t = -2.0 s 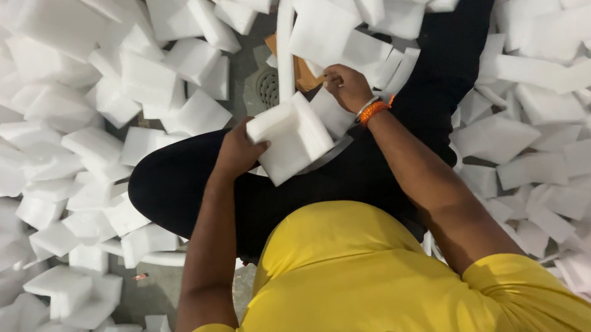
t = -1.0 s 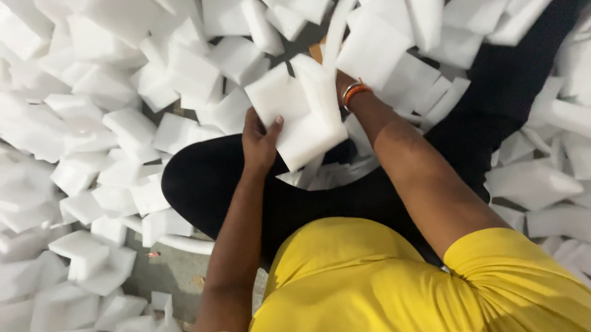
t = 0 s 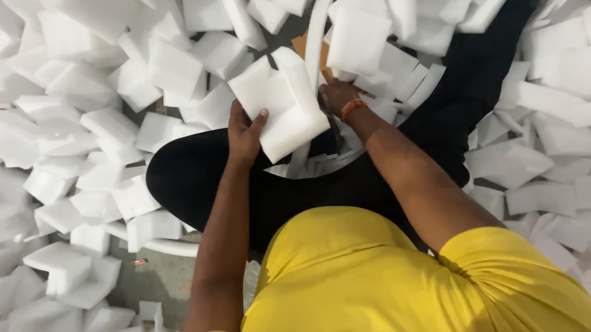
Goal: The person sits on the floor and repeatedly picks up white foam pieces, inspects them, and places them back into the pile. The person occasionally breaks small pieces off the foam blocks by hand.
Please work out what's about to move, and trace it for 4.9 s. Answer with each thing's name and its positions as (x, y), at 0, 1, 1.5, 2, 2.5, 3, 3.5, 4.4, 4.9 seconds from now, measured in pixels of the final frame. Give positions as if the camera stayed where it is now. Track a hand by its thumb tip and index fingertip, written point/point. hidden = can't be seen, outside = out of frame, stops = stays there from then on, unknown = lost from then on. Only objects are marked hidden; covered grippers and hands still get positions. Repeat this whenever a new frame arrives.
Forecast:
white foam corner piece: (280, 104) (302, 124) (329, 149) (339, 169) (339, 164) (339, 175) (325, 169) (325, 178) (334, 180)
short thin white foam strip: hidden (372, 78) (367, 114) (379, 129) (380, 124) (381, 129) (373, 127) (369, 144) (377, 134)
left hand: (266, 110)/(250, 93) (279, 117)/(268, 95) (305, 131)/(300, 98) (315, 148)/(318, 119) (314, 144)/(317, 118) (314, 153)/(321, 130) (304, 148)/(314, 123) (305, 150)/(319, 123) (313, 146)/(326, 117)
right hand: (325, 98)/(321, 93) (368, 89)/(369, 72) (372, 112)/(367, 102) (368, 122)/(368, 119) (380, 144)/(373, 113) (374, 151)/(366, 133) (385, 140)/(371, 115) (373, 155)/(368, 148) (382, 152)/(379, 146)

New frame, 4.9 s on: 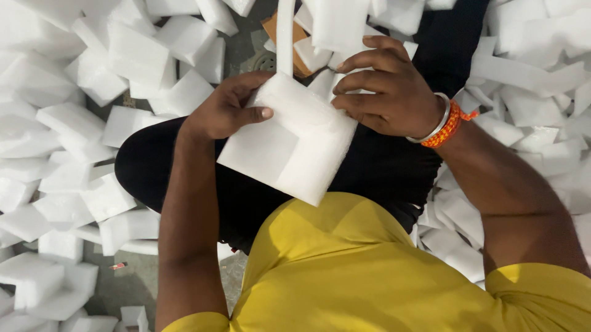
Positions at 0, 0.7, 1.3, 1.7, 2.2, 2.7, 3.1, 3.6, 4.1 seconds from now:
white foam corner piece: (289, 138) (300, 127) (346, 135) stops
short thin white foam strip: (334, 94) (349, 89) (333, 97) (331, 105) (333, 105) (345, 122) (340, 96) (325, 91) (342, 92)
left hand: (273, 116)/(284, 84) (291, 112)/(297, 82) (339, 105)/(334, 85) (339, 112)/(331, 94) (327, 106)/(324, 99) (320, 98)/(325, 97) (332, 104)/(328, 86) (322, 93)/(322, 81) (328, 86)/(324, 80)
right hand: (341, 112)/(337, 106) (360, 95)/(359, 82) (343, 100)/(343, 90) (340, 109)/(340, 98) (332, 108)/(335, 100) (337, 95)/(330, 100) (339, 96)/(339, 88) (329, 89)/(326, 86) (345, 81)/(330, 93)

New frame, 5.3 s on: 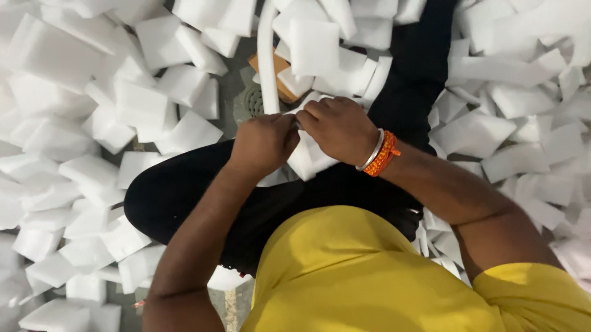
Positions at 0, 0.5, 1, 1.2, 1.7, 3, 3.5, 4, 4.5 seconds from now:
white foam corner piece: (310, 155) (310, 155) (310, 155) (310, 155) (310, 155) (324, 112) (333, 92) (294, 67) (294, 68)
short thin white foam strip: (297, 120) (301, 118) (418, 98) (426, 79) (451, 23) stops
small white foam scrap: hidden hidden (266, 235) (228, 150) (319, 104) (339, 99) (333, 111) (369, 69) (361, 87)
left hand: (295, 131)/(289, 127) (292, 123)/(301, 121) (263, 223)/(274, 215) (240, 159)/(240, 133) (329, 121)/(305, 62) (320, 127)/(291, 103) (325, 99)/(298, 66) (271, 80)/(252, 66) (269, 88)/(243, 70)
right hand: (310, 124)/(306, 119) (308, 113)/(304, 128) (426, 97)/(418, 90) (464, 51)/(480, 23) (327, 120)/(322, 86) (342, 102)/(340, 93) (337, 114)/(335, 105) (373, 74)/(377, 63) (371, 82)/(365, 79)

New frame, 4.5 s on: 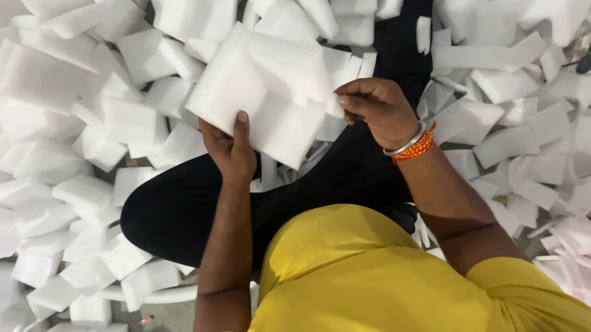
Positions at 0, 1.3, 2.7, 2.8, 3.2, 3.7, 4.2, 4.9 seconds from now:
white foam corner piece: (262, 94) (261, 101) (218, 84) (221, 82) (188, 89) (155, 34) outside (168, 3)
small white foam scrap: (334, 103) (322, 108) hidden hidden hidden hidden hidden hidden
left hand: (242, 113)/(214, 96) (239, 115)/(216, 96) (216, 114)/(183, 113) (228, 114)/(196, 111) (206, 123)/(132, 95) (187, 16)/outside outside (194, 17)/(160, 1)
right hand: (344, 98)/(338, 95) (334, 117)/(332, 105) (290, 124)/(304, 61) (267, 136)/(291, 59) (268, 81)/(270, 19) (224, 30)/outside outside (242, 31)/outside

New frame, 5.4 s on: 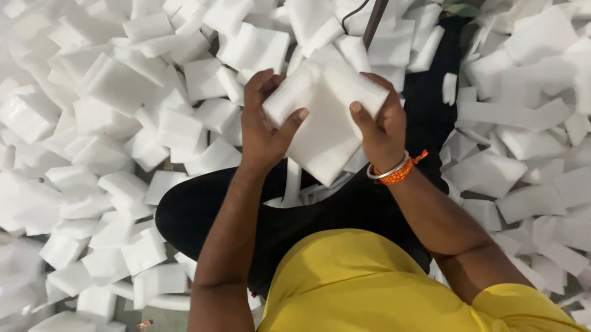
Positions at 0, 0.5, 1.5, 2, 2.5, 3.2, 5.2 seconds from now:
white foam corner piece: (323, 115) (331, 92) (300, 37) (322, 88) (266, 112) hidden hidden
flat white foam square: hidden hidden hidden hidden hidden (319, 101) (356, 117)
left hand: (306, 111)/(272, 72) (312, 74)/(296, 51) (281, 13)/outside (307, 87)/(281, 45) (236, 115)/(213, 96) outside (330, 112)/(326, 101)
right hand: (352, 107)/(362, 79) (351, 93)/(369, 64) (314, 22)/outside (340, 87)/(354, 62) (316, 132)/(331, 100) (334, 129)/(337, 116) unknown

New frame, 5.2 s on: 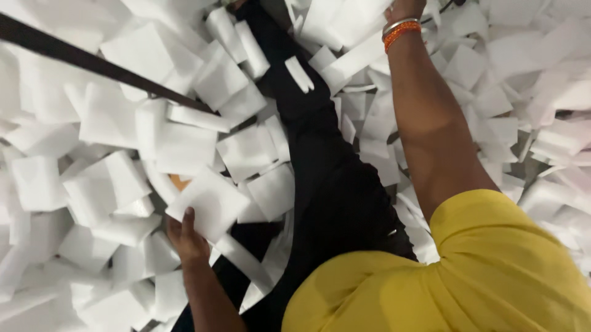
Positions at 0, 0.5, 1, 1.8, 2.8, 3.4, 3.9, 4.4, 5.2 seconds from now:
flat white foam square: (209, 205) (174, 242) outside (75, 256) outside (83, 243) (90, 287) (76, 267) outside
white foam block: hidden (251, 158) (189, 263) (114, 203) (21, 157) (115, 193) (155, 198) (134, 207) outside
left hand: (191, 209)/(182, 198) (177, 229)/(159, 221) (178, 298)/(160, 244) (83, 232)/(95, 200) outside (93, 217)/(70, 197) (143, 254)/(87, 232) (131, 242)/(85, 216) outside

